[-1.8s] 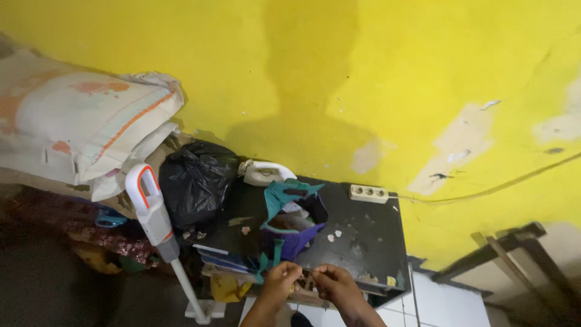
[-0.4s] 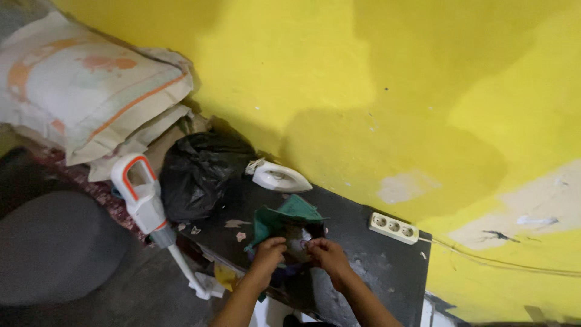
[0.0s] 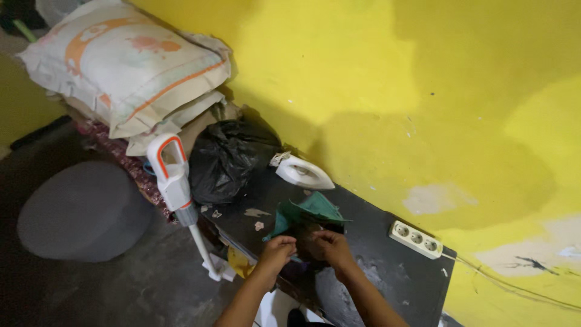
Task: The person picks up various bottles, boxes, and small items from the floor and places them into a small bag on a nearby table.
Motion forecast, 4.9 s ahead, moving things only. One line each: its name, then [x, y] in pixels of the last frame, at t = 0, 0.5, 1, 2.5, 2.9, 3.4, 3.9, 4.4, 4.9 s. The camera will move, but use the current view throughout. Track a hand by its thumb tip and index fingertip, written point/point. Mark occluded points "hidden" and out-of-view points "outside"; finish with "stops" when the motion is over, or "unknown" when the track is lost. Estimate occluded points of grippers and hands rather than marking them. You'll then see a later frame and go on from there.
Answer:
left hand: [293, 245]/[296, 240] [282, 255]/[286, 250] [242, 280]/[246, 272] unknown
right hand: [316, 239]/[313, 238] [317, 243]/[312, 237] [270, 266]/[265, 263] unknown

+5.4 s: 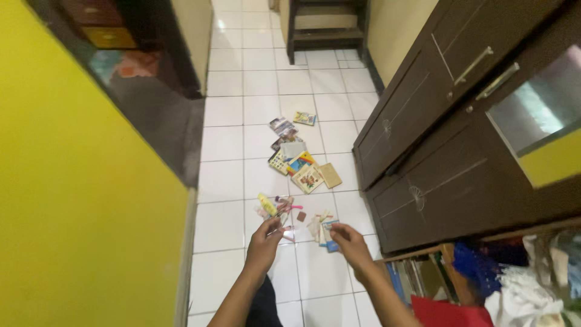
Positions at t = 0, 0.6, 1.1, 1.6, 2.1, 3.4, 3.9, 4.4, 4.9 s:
cream tube with green cap: [322, 219] [322, 219] [322, 219] [322, 219] [322, 219] [320, 208] [300, 196] [290, 197] [295, 200]
crumpled beige sachet: [313, 225] [313, 225] [313, 225] [318, 218] [313, 205] [299, 205] [295, 198] [285, 196] [291, 199]
left hand: [282, 230]/[279, 219] [293, 194]/[293, 191] [306, 197]/[306, 195] [305, 198]/[305, 197] [308, 198]/[306, 197] [299, 203]/[298, 204] [296, 198]/[296, 199] [288, 200]/[286, 198] [291, 205]/[290, 203]
right hand: [332, 231]/[331, 225] [320, 212]/[322, 214] [319, 221]/[323, 220] [315, 225]/[323, 222] [315, 208]/[316, 207] [316, 215]/[318, 214] [297, 203]/[303, 201] [291, 203]/[296, 202] [294, 203]/[296, 204]

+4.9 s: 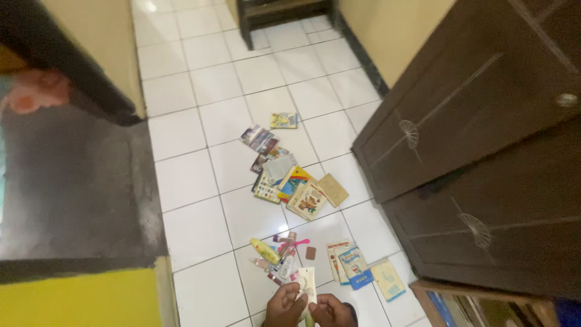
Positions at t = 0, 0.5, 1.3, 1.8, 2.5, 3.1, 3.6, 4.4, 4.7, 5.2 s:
cream tube with green cap: [308, 289] [353, 292] outside outside outside outside hidden hidden hidden hidden
crumpled beige sachet: [300, 282] [353, 284] outside outside outside outside hidden hidden hidden hidden
left hand: [304, 298]/[300, 287] [354, 301]/[350, 287] outside outside outside outside unknown
right hand: [310, 305]/[312, 300] [361, 318]/[355, 312] outside outside outside outside unknown

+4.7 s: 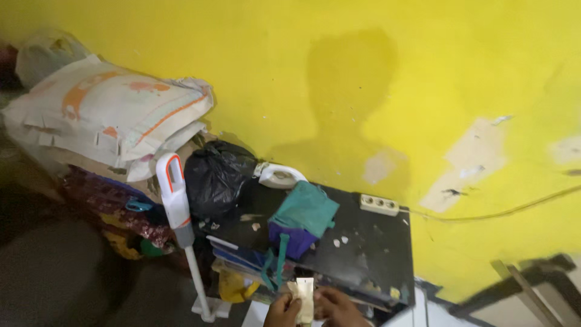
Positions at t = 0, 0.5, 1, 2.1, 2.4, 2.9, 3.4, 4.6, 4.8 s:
teal and purple fabric bag: [301, 221] [305, 211] [304, 203] [313, 213] [313, 210] [311, 208] [310, 210] [310, 195] [309, 201]
cream tube with green cap: [305, 299] [291, 248] [285, 220] [298, 231] [298, 227] [299, 221] [296, 219] [295, 157] [297, 173]
crumpled beige sachet: [293, 292] [281, 246] [277, 216] [293, 229] [293, 226] [297, 222] [295, 220] [288, 155] [292, 172]
left hand: [299, 300]/[302, 298] [284, 252]/[282, 246] [280, 221]/[280, 220] [293, 234]/[295, 234] [293, 231]/[295, 232] [296, 227]/[298, 230] [295, 224]/[297, 229] [291, 159]/[295, 158] [293, 177]/[295, 180]
right hand: [320, 297]/[317, 295] [327, 224]/[325, 209] [330, 210]/[334, 206] [344, 220]/[346, 216] [347, 212]/[348, 211] [342, 194]/[345, 194] [341, 190]/[345, 191] [331, 197]/[345, 182] [332, 197]/[342, 188]

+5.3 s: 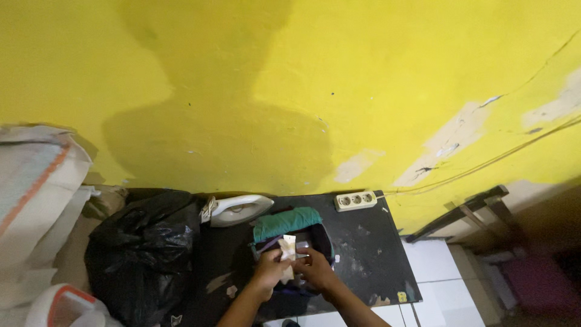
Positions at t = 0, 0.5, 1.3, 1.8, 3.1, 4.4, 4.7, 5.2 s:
cream tube with green cap: [289, 252] [290, 259] [290, 286] hidden hidden hidden hidden hidden
left hand: [290, 260]/[294, 255] [296, 271]/[298, 267] [381, 326]/[383, 307] outside unknown
right hand: [295, 264]/[296, 254] [305, 278]/[305, 265] outside outside unknown

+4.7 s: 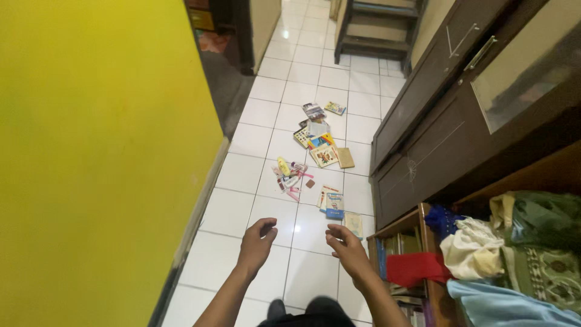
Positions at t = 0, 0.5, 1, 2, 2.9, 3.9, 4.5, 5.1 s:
thin makeup brush: hidden hidden hidden [303, 165] [298, 159] [286, 162] [285, 160] [280, 155]
yellow lotion bottle: [283, 166] [283, 166] [283, 166] [283, 166] [283, 166] [300, 167] [300, 168] [290, 160]
left hand: [275, 230]/[275, 221] [273, 158]/[273, 155] [273, 144]/[273, 144] [288, 154]/[289, 155] [289, 163]/[289, 165] [287, 163]/[288, 165] [287, 160]/[288, 163] [283, 153]/[284, 156]
right hand: [329, 239]/[328, 229] [315, 164]/[315, 165] [303, 143]/[304, 145] [299, 169]/[301, 169] [293, 162]/[292, 163] [300, 169]/[305, 166] [298, 167]/[303, 168] [290, 155]/[288, 159]

